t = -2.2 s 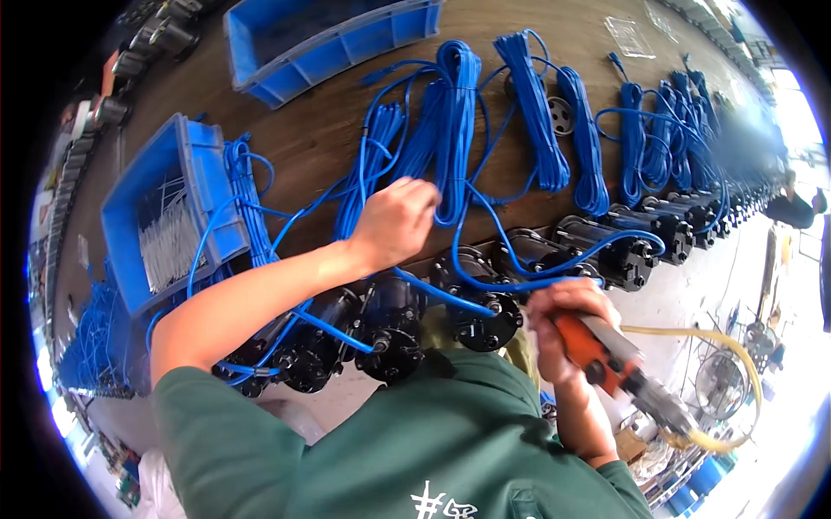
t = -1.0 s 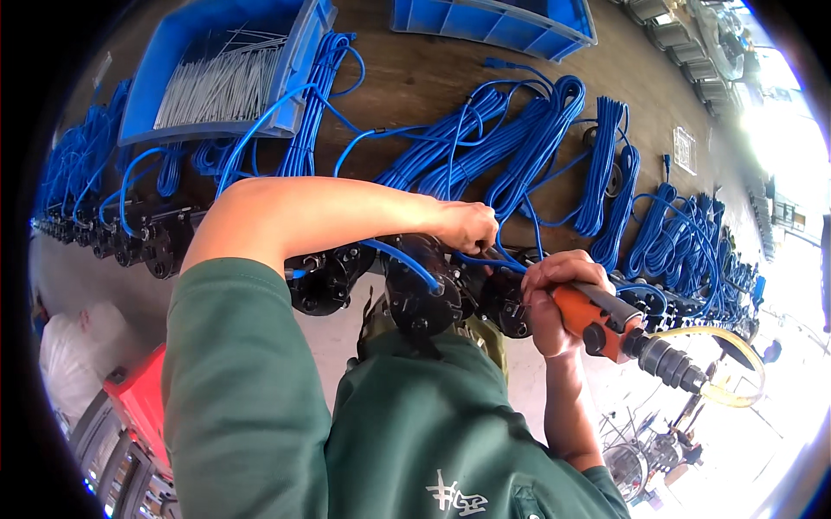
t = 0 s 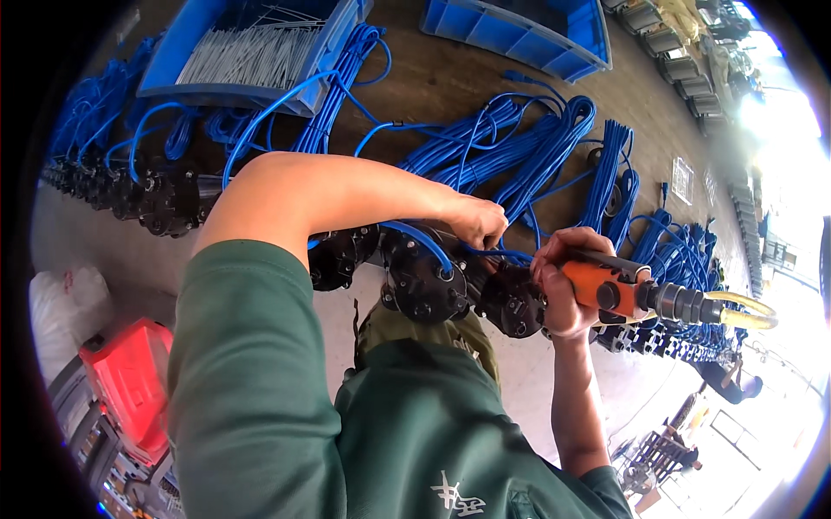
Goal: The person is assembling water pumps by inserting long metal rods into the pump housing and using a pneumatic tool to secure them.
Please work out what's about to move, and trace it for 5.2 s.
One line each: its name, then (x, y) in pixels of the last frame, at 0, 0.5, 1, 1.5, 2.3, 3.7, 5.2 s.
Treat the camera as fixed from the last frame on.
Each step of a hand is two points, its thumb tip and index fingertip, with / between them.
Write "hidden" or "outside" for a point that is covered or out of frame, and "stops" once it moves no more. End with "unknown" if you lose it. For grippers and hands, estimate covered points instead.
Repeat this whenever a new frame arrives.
orange pneumatic wrench with air hose: (605, 285) (589, 283) (657, 394) (636, 417) (594, 369) (597, 290) (591, 272)
left hand: (482, 253)/(481, 251) (478, 243)/(478, 241) (519, 324)/(523, 317) (491, 285)/(498, 284) (485, 287)/(495, 289) (485, 289)/(457, 268) (500, 310)/(480, 252)
right hand: (546, 269)/(562, 239) (531, 270)/(542, 240) (598, 376)/(622, 345) (601, 405)/(616, 376) (549, 358)/(558, 346) (564, 296)/(571, 280) (539, 271)/(546, 248)

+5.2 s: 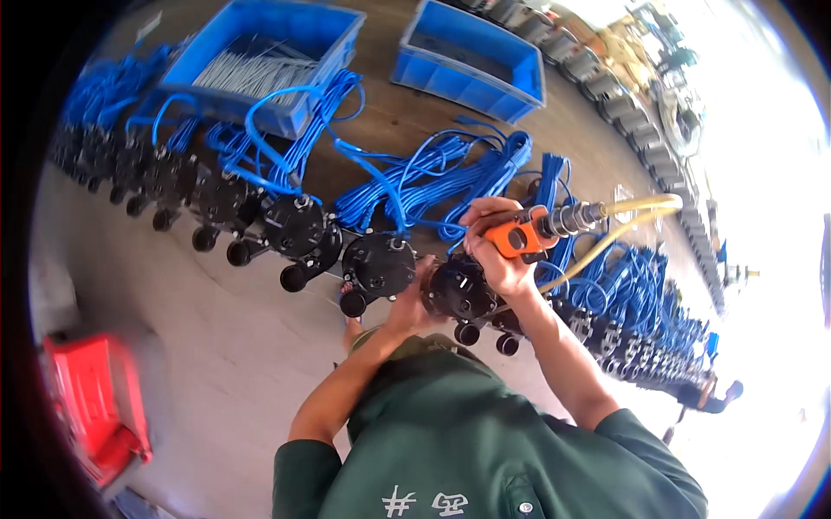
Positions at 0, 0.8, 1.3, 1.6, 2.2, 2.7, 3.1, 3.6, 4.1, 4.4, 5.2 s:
orange pneumatic wrench with air hose: (519, 234) (623, 387) (550, 318) (610, 337) (652, 375) (624, 338) (606, 325) (652, 307) (612, 279) (605, 281) (599, 290)
blue pump power cable: (573, 280) (573, 280) (573, 280) (573, 280) (573, 280) (573, 280) (573, 280) (573, 280) (573, 280) (564, 232) (517, 313)
left hand: (453, 318)/(429, 260) (454, 310)/(454, 305) (452, 306)/(453, 299) (462, 318)/(461, 311) (494, 280)/(498, 285) (487, 288)/(489, 292) (485, 285)/(488, 289) (460, 289)/(463, 287) (484, 288)/(479, 288) (505, 257)/(506, 249) (468, 289)/(470, 286)
right hand: (475, 240)/(477, 217) (585, 369)/(600, 352) (519, 325)/(520, 314) (569, 337)/(578, 314) (624, 353)/(642, 343) (595, 311)/(614, 302) (576, 296)/(587, 290) (607, 288)/(625, 276) (570, 267)/(583, 253) (563, 270)/(574, 256) (553, 280)/(567, 264)

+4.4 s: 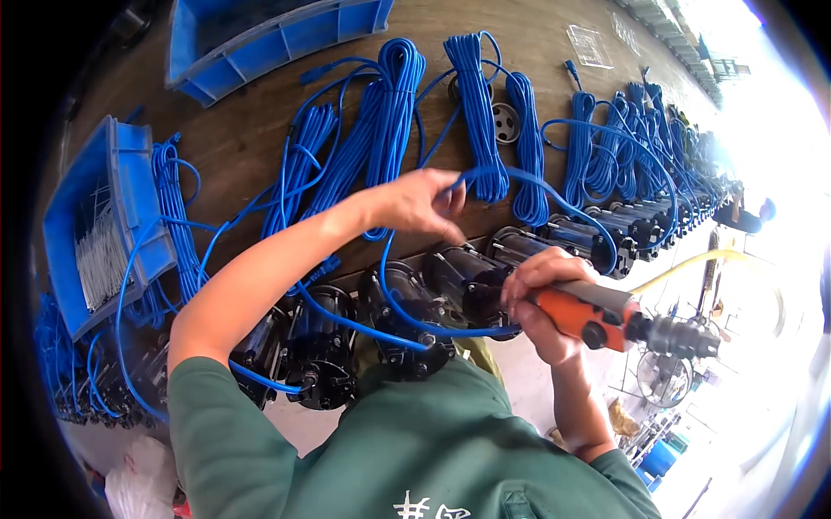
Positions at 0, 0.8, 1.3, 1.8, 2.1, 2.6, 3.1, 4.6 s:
orange pneumatic wrench with air hose: (587, 314) (579, 330) (577, 344) (560, 348) (557, 335) (651, 392) (614, 378) (555, 342)
blue pump power cable: (519, 174) (500, 277) (499, 278) (500, 277) (504, 228) (523, 202) stops
left hand: (451, 241)/(450, 223) (434, 268)/(435, 263) (433, 266)/(435, 263) (430, 265)/(438, 261) (406, 226)/(415, 208) (472, 356)/(471, 351) (472, 264)/(477, 263) (485, 277)/(425, 286)
right hand: (520, 307)/(533, 280) (511, 314)/(522, 300) (507, 322)/(513, 311) (496, 322)/(492, 314) (504, 323)/(498, 314) (595, 385)/(611, 380) (574, 370)/(578, 365) (506, 361)/(499, 354)

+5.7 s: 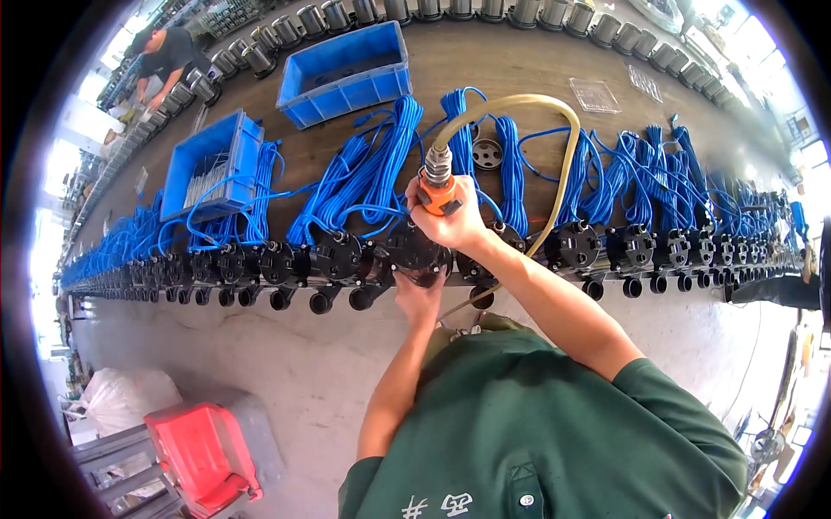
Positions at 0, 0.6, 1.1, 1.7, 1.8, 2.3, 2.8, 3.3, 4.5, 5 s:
orange pneumatic wrench with air hose: (439, 191) (413, 168) (422, 166) (465, 238) (461, 245) (581, 293) (521, 247) (586, 260) (593, 244) (580, 218)
left hand: (441, 270)/(410, 269) (453, 275)/(403, 257) (455, 273)/(404, 245) (451, 272)/(398, 246) (452, 272)/(399, 246) (472, 284)/(461, 273) (470, 278)/(469, 273) (459, 284)/(455, 277) (485, 250)/(493, 254) (469, 247)/(480, 246)
right hand: (419, 208)/(418, 201) (387, 195)/(375, 177) (396, 191)/(386, 169) (435, 261)/(426, 246) (431, 264)/(418, 251) (508, 278)/(520, 230) (478, 265)/(471, 248) (524, 262)/(520, 238) (548, 223)/(565, 206) (535, 207)/(552, 193)

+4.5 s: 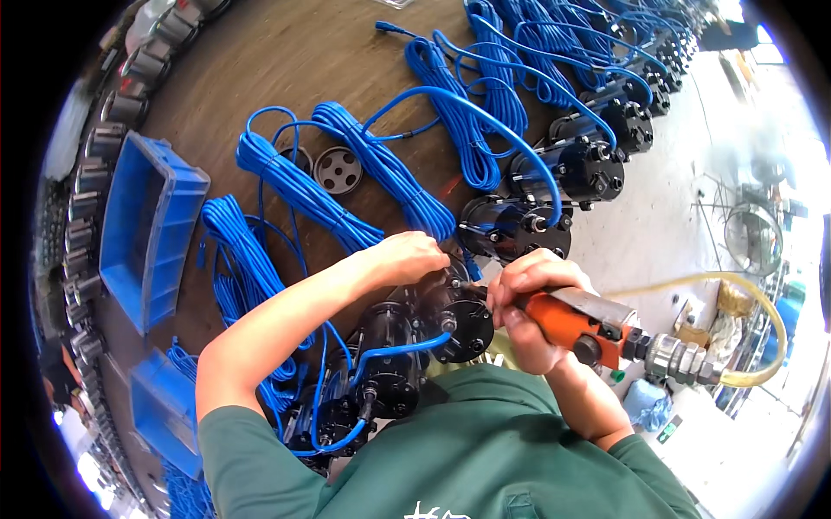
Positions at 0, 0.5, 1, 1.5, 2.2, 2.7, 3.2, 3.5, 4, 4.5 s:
orange pneumatic wrench with air hose: (580, 327) (555, 330) (518, 418) (471, 373) (691, 452) (605, 392) (553, 346) (523, 316) (443, 368) (465, 391)
left hand: (425, 271)/(435, 266) (408, 284)/(417, 273) (414, 290)/(415, 281) (410, 292)/(406, 285) (464, 329)/(465, 321) (458, 267)/(460, 264) (459, 269)/(461, 264) (457, 287)/(458, 286) (458, 266)/(402, 299) (446, 274)/(410, 290)
right hand: (503, 311)/(516, 285) (479, 322)/(488, 288) (442, 393)/(445, 371) (413, 365)/(399, 355) (637, 439)/(659, 441) (554, 386)/(545, 374) (513, 354)/(496, 346) (490, 341)/(470, 343) (438, 390)/(423, 393) (457, 411)/(433, 426)

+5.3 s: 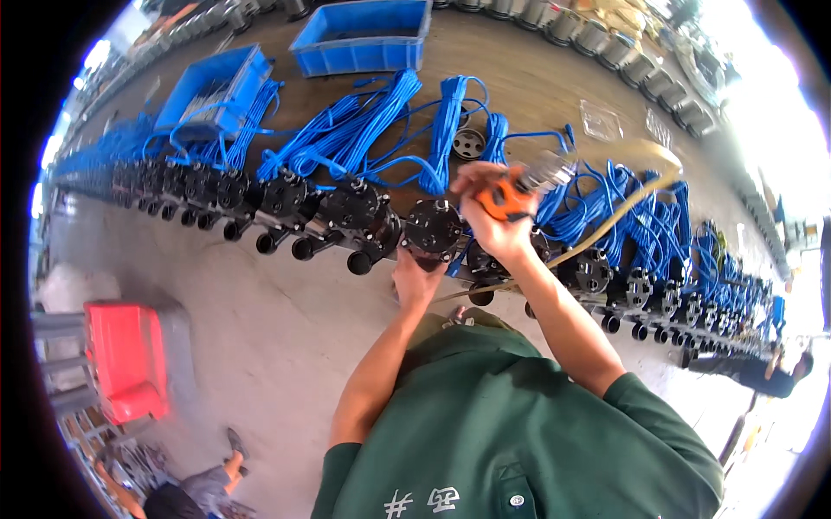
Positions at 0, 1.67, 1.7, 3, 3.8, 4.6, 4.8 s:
orange pneumatic wrench with air hose: (506, 197) (457, 148) (457, 147) (632, 276) (661, 319) (625, 254) (616, 249)
left hand: (446, 263)/(411, 238) (457, 263)/(415, 218) (457, 262)/(415, 222) (478, 264)/(479, 255) (510, 242)/(518, 256) (513, 253)/(514, 255) (503, 248)/(511, 251)
right hand: (469, 201)/(465, 180) (431, 169)/(423, 151) (430, 164)/(422, 146) (576, 266)/(584, 239) (631, 291)/(645, 281) (592, 228)/(601, 222) (583, 224)/(592, 217)

